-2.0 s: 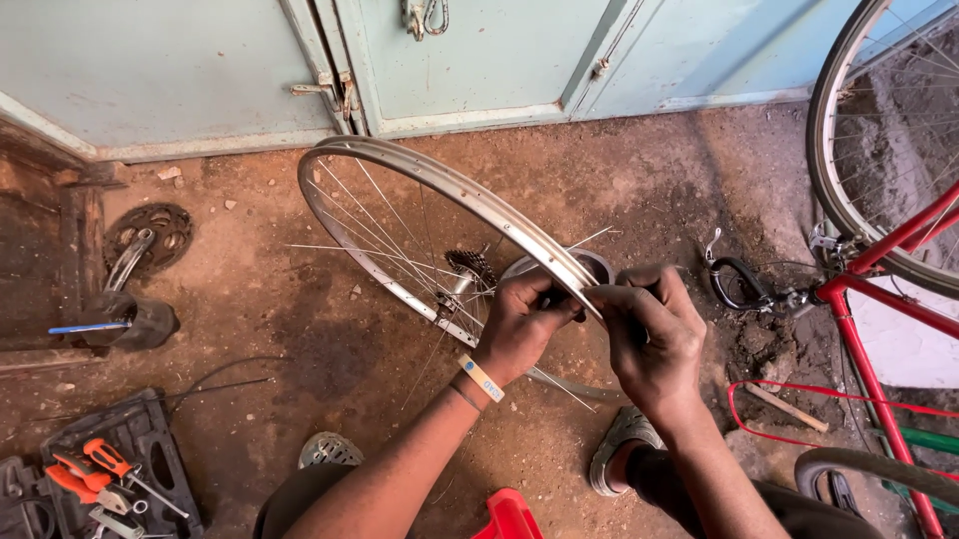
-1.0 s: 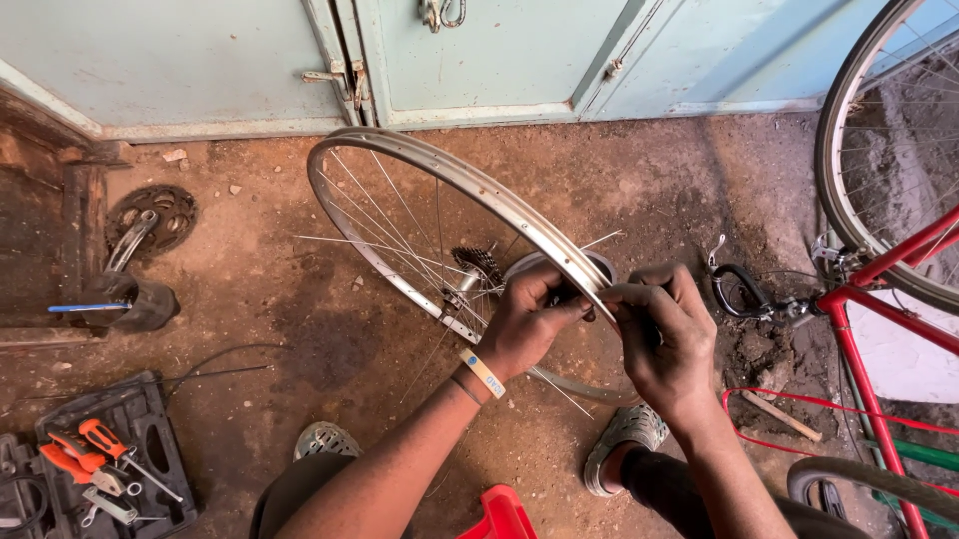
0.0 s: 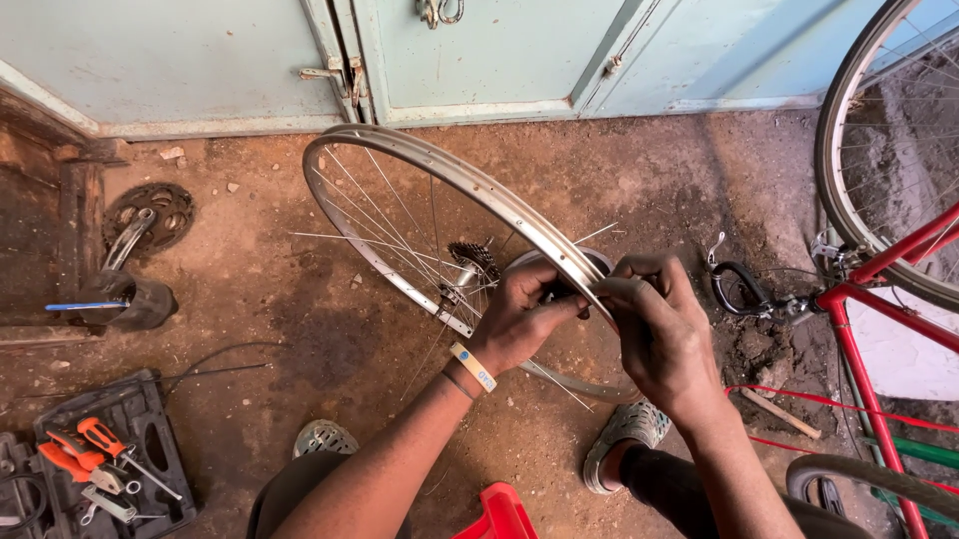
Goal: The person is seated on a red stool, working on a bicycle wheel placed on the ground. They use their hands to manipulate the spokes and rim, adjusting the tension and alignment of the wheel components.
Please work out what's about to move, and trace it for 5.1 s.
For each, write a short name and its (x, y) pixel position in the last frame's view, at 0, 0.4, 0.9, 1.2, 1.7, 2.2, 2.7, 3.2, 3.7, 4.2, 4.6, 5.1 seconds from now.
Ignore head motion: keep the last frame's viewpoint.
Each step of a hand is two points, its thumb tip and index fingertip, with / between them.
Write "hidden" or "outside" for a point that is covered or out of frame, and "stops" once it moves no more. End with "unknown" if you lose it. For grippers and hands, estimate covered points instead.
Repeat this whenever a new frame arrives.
silver spoked bicycle wheel without tire: (470, 268) (470, 265) (468, 267) (469, 267) (469, 270) (467, 271) (477, 270) (482, 264) (489, 260) stops
left hand: (593, 297)/(598, 293) (587, 294)/(592, 292) (586, 294)/(592, 290) (586, 295)/(591, 291) (592, 292)/(594, 289) (593, 291)/(598, 279) (598, 301)/(608, 288) (601, 294)/(608, 287) (590, 292)/(604, 284) (590, 299)/(607, 289) (601, 283)/(617, 280) (598, 282)/(607, 279)
right hand: (617, 291)/(595, 291) (618, 288)/(598, 285) (618, 287)/(599, 291) (617, 285)/(601, 290) (612, 284)/(597, 297) (616, 293)/(596, 297) (609, 313)/(606, 305) (596, 303)/(610, 299) (602, 300)/(610, 300) (605, 298)/(614, 290) (603, 297)/(611, 289) (604, 290)/(607, 283)

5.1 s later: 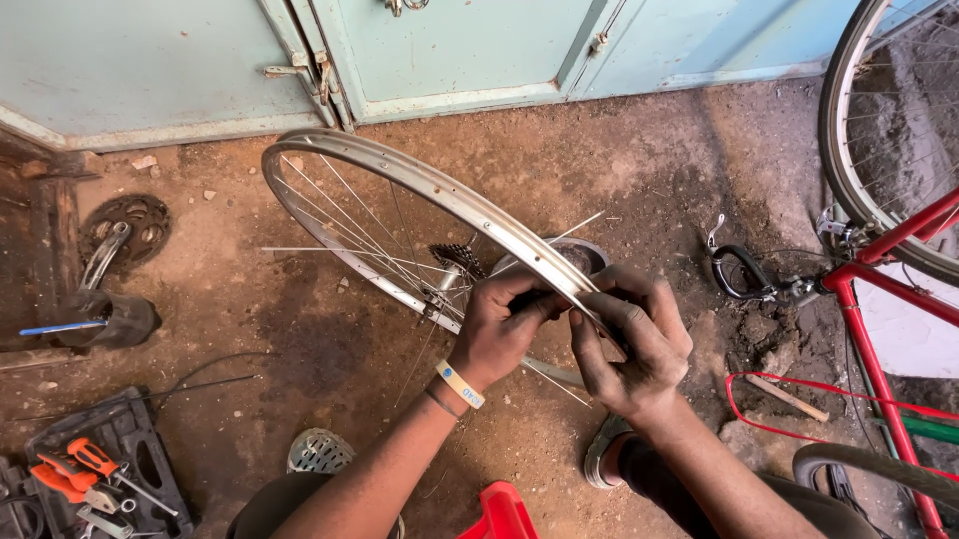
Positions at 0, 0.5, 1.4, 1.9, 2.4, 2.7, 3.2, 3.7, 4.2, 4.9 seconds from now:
left hand: (571, 294)/(580, 291) (567, 292)/(574, 287) (562, 292)/(583, 297) (569, 294)/(592, 295) (569, 290)/(591, 295) (566, 287)/(585, 288) (565, 282)/(581, 279) (554, 277)/(582, 266) (563, 286)/(568, 276) (552, 280)/(576, 275)
right hand: (573, 307)/(577, 299) (569, 301)/(573, 294) (572, 312)/(576, 298) (573, 312)/(579, 298) (574, 309)/(580, 295) (571, 311)/(579, 297) (570, 306)/(580, 290) (567, 304)/(580, 284) (585, 297)/(595, 280) (582, 303)/(590, 281)

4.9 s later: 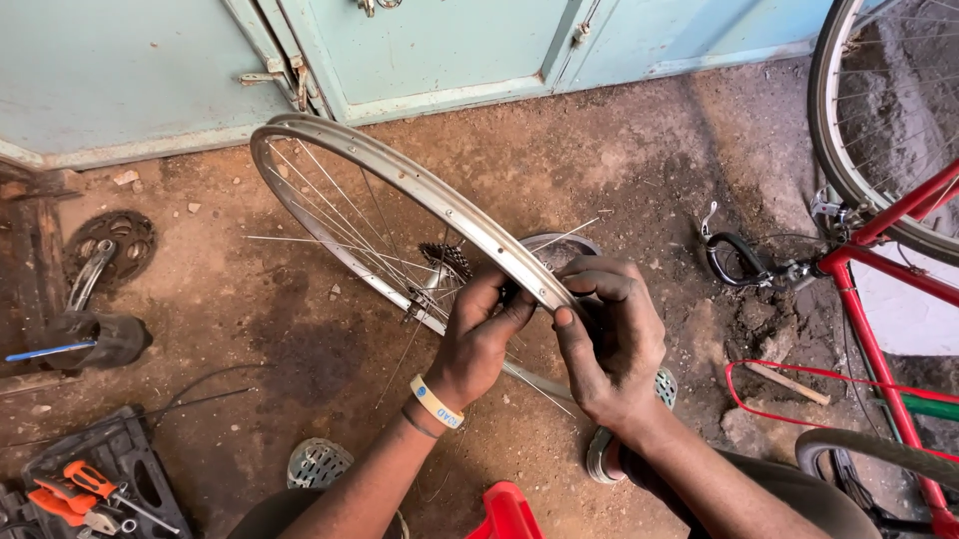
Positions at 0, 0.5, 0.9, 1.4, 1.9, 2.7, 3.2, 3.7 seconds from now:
silver spoked bicycle wheel without tire: (441, 269) (443, 268) (440, 262) (440, 269) (448, 274) (442, 289) (445, 274) (429, 289)
left hand: (534, 285)/(559, 279) (523, 290)/(553, 284) (478, 253)/(496, 249) (333, 252)/(323, 263) (314, 263)/(313, 259) (308, 263)/(321, 258) (326, 258)/(333, 267) (359, 277)/(361, 262)
right hand: (564, 309)/(572, 286) (551, 317)/(558, 294) (552, 288)/(576, 236) (559, 290)/(569, 257) (578, 312)/(589, 282) (569, 334)/(580, 296) (608, 264)/(621, 248) (614, 245)/(617, 281)

